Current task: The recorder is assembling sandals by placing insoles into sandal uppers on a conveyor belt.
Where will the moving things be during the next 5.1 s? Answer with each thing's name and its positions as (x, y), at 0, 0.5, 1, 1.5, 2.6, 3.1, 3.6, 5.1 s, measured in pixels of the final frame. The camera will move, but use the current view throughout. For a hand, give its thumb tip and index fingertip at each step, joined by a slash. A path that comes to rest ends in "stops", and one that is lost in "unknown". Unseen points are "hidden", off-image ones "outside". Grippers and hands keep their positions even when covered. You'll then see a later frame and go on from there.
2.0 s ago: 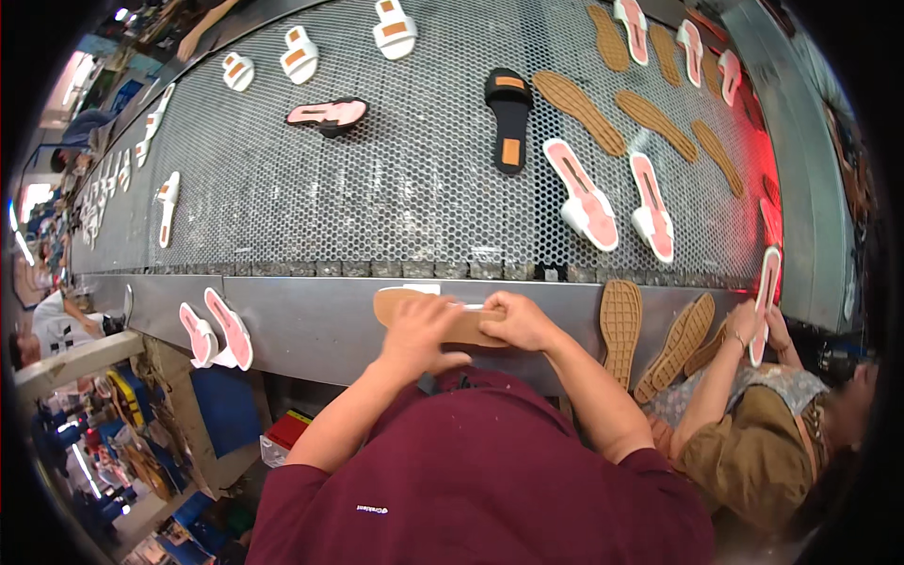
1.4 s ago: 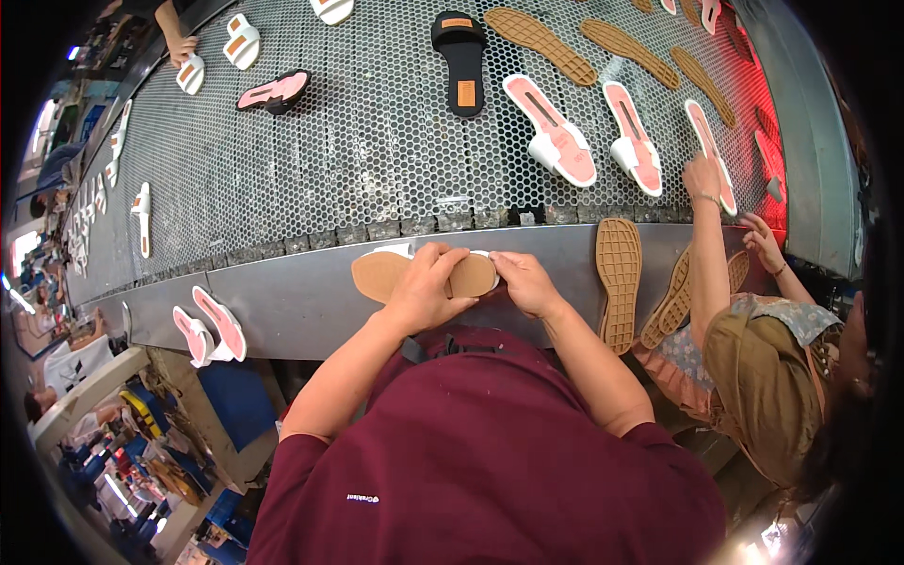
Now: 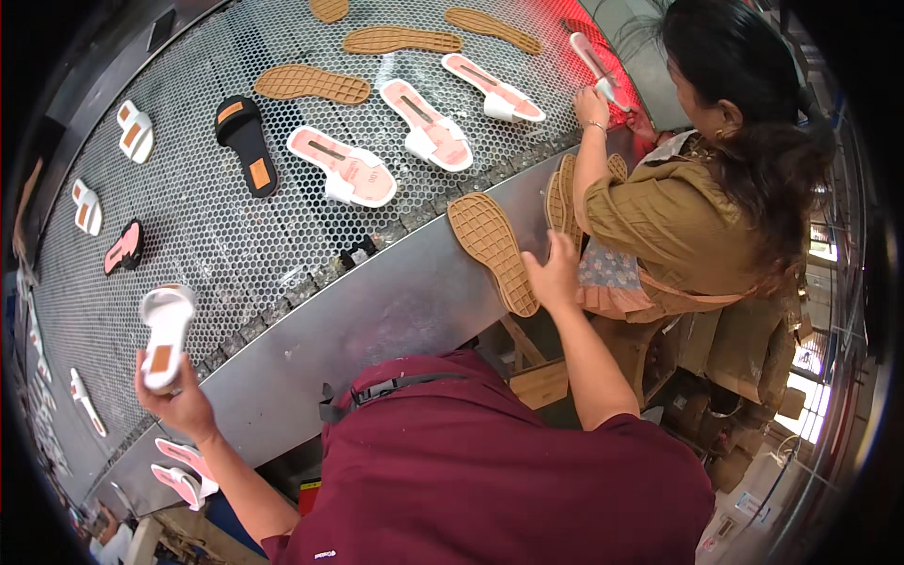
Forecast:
black sandal upper: (123, 247) (123, 247) (123, 247) (123, 247) (329, 324) (327, 299) (297, 252) (376, 250)
tan sole: (493, 253) (493, 253) (447, 262) (405, 292) (427, 263) (381, 277) (366, 289) (385, 291)
tan sole: (562, 198) (571, 213) (527, 233) stops
left hand: (186, 355)/(143, 360) (188, 361)/(175, 374) (174, 358)/(179, 356) (146, 229)/(169, 222) (288, 274)/(287, 285) (293, 253)/(309, 251) (318, 259)/(317, 245) (354, 263)/(349, 259)
right hand: (526, 255)/(551, 231) (556, 256)/(584, 242) (476, 317)/(479, 282) (414, 323)/(410, 277) (437, 285)/(423, 279) (386, 291)/(376, 286) (374, 302)/(366, 301) (401, 301)/(399, 299)

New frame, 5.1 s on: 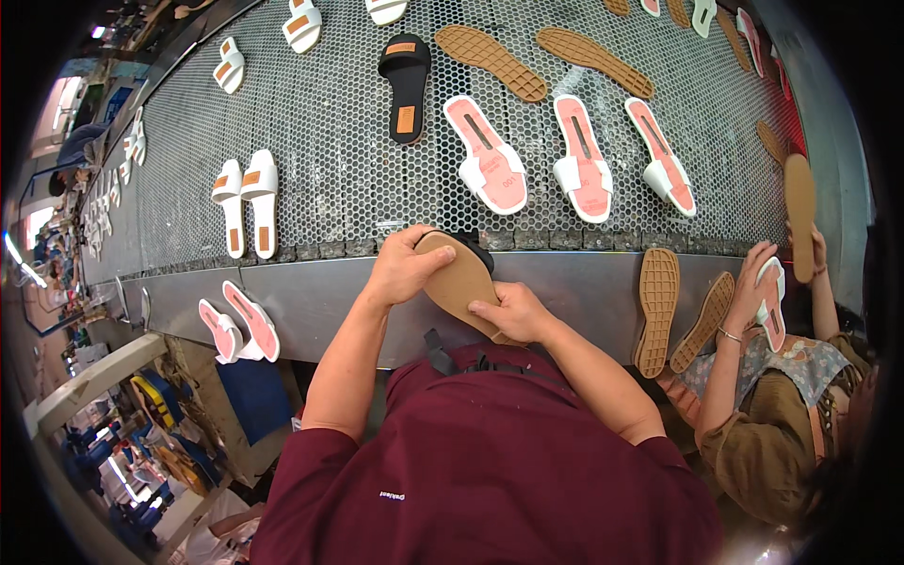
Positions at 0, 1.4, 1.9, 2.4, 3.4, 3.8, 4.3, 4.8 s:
black sandal upper: (475, 254) (527, 267) (457, 260) (282, 139) stops
tan sole: (466, 288) (479, 283) (478, 284) (293, 146) stops
white sandal upper with pink underside: (486, 154) (486, 154) (486, 154) (486, 154) (438, 226) (544, 262) (562, 243) (571, 249)
tan sole: (490, 61) (490, 61) (490, 61) (490, 61) (581, 126) (597, 272) (559, 276) (567, 279)
left hand: (451, 251)/(449, 244) (530, 314)/(532, 264) (521, 307)/(529, 264) (377, 238)/(360, 236) (376, 203)/(382, 190) (514, 222)/(519, 214) (548, 241)/(538, 224) (549, 239)/(548, 230)
right hand: (473, 306)/(473, 302) (562, 274)/(539, 281) (535, 298)/(533, 279) (589, 220)/(607, 189) (593, 152)/(563, 119) (597, 276)/(586, 266) (561, 284)/(549, 277) (567, 286)/(556, 281)

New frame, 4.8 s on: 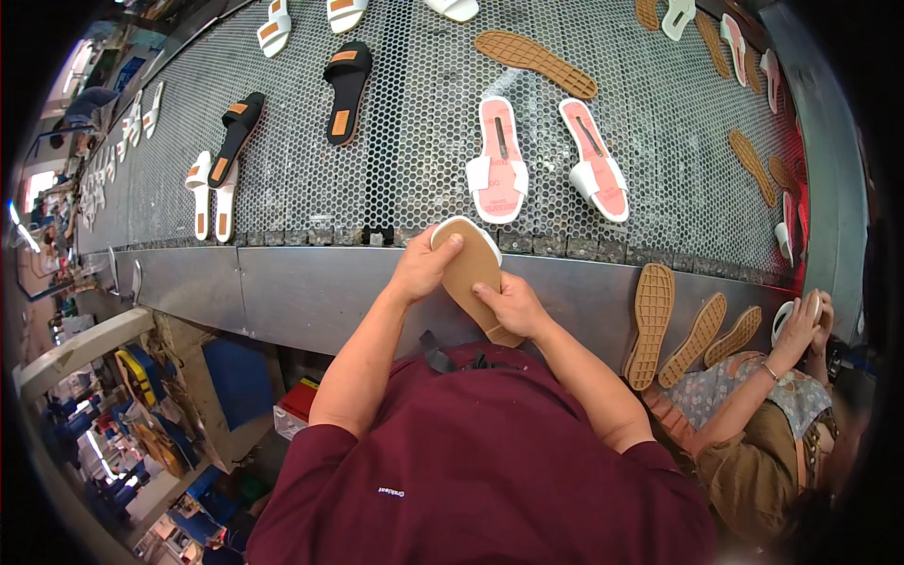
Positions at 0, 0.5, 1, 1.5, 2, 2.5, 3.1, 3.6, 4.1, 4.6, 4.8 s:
white sandal upper with pink underside: (472, 247) (480, 252) (491, 270) (499, 275) (506, 266) (516, 275) (527, 280) (490, 274) (333, 169) stops
tan sole: (476, 280) (483, 285) (484, 295) (494, 301) (507, 288) (520, 296) (532, 303) (507, 300) hidden hidden hidden
white sandal upper with pink underside: (497, 160) (497, 160) (497, 160) (497, 160) (497, 160) (497, 160) (497, 160) (497, 160) (497, 160) (480, 141) (439, 151)
tan sole: (535, 62) (535, 62) (535, 62) (535, 62) (535, 62) (535, 62) (535, 62) (535, 62) (535, 62) (527, 61) (555, 45)
left hand: (457, 237)/(463, 230) (464, 241)/(473, 245) (458, 254)/(454, 239) (463, 268)/(455, 256) (546, 335)/(561, 299) (553, 329)/(559, 284) (565, 332)/(571, 289) (513, 314)/(511, 267) (411, 235)/(403, 236) (434, 208)/(432, 205) (365, 177)/(360, 169)
right hand: (476, 287)/(469, 282) (484, 296)/(480, 291) (518, 323)/(521, 320) (529, 321)/(532, 318) (552, 303)/(545, 292) (584, 291)/(560, 296) (579, 309)/(571, 306) (608, 294)/(605, 269) (615, 153)/(633, 121) (541, 89)/(549, 67) (570, 71)/(575, 56)

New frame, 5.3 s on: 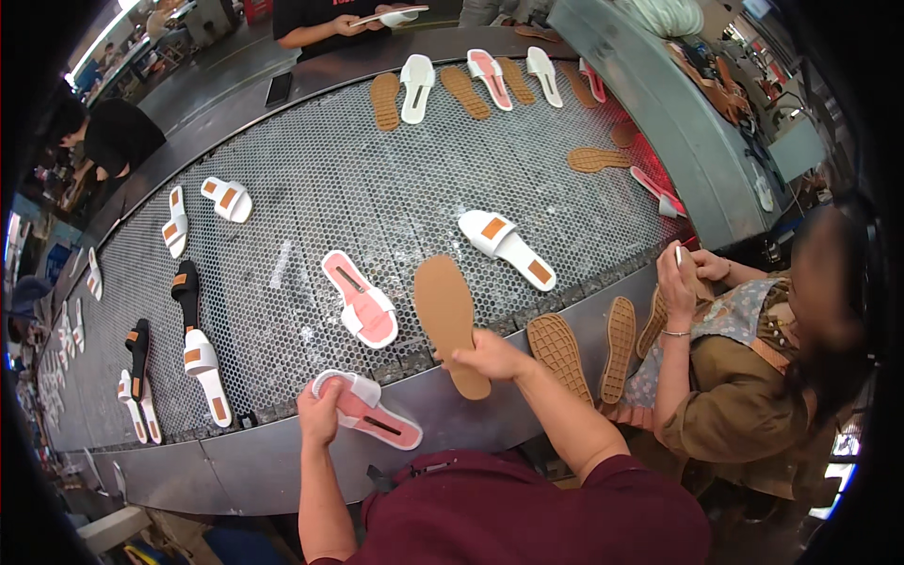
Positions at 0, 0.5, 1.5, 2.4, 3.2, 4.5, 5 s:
white sandal upper with pink underside: (366, 410) (380, 404) (399, 377) (413, 391) (426, 390) (276, 377) (247, 349)
tan sole: (451, 323) (417, 394) (412, 404) (423, 410) (433, 405) hidden hidden
tan sole: (559, 357) (559, 357) (559, 357) (559, 357) (559, 357) (559, 357) (598, 336)
left hand: (334, 381)/(335, 376) (355, 376)/(357, 365) (384, 377)/(387, 372) (381, 395)/(375, 388) (480, 411)/(469, 375) (285, 396)/(242, 397) (340, 358)/(348, 364)
right hand: (451, 353)/(439, 344) (422, 410)/(418, 402) (419, 419)/(417, 415) (465, 417)/(466, 406) (484, 374)/(472, 386) (582, 363)/(599, 332) (614, 361)/(625, 338)

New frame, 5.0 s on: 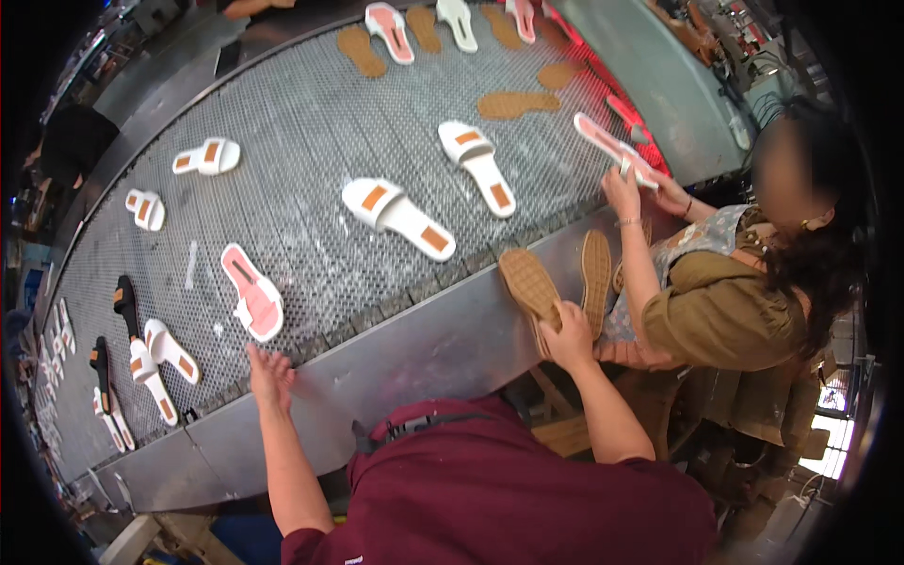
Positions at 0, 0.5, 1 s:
white sandal upper with pink underside: (251, 292) (244, 278) (277, 331)
tan sole: (534, 292) (486, 309) (482, 310)
left hand: (253, 345)/(265, 349) (266, 301)/(276, 300) (229, 317)/(231, 314)
right hand: (544, 325)/(557, 298) (499, 334)/(489, 321) (494, 334)/(484, 319)

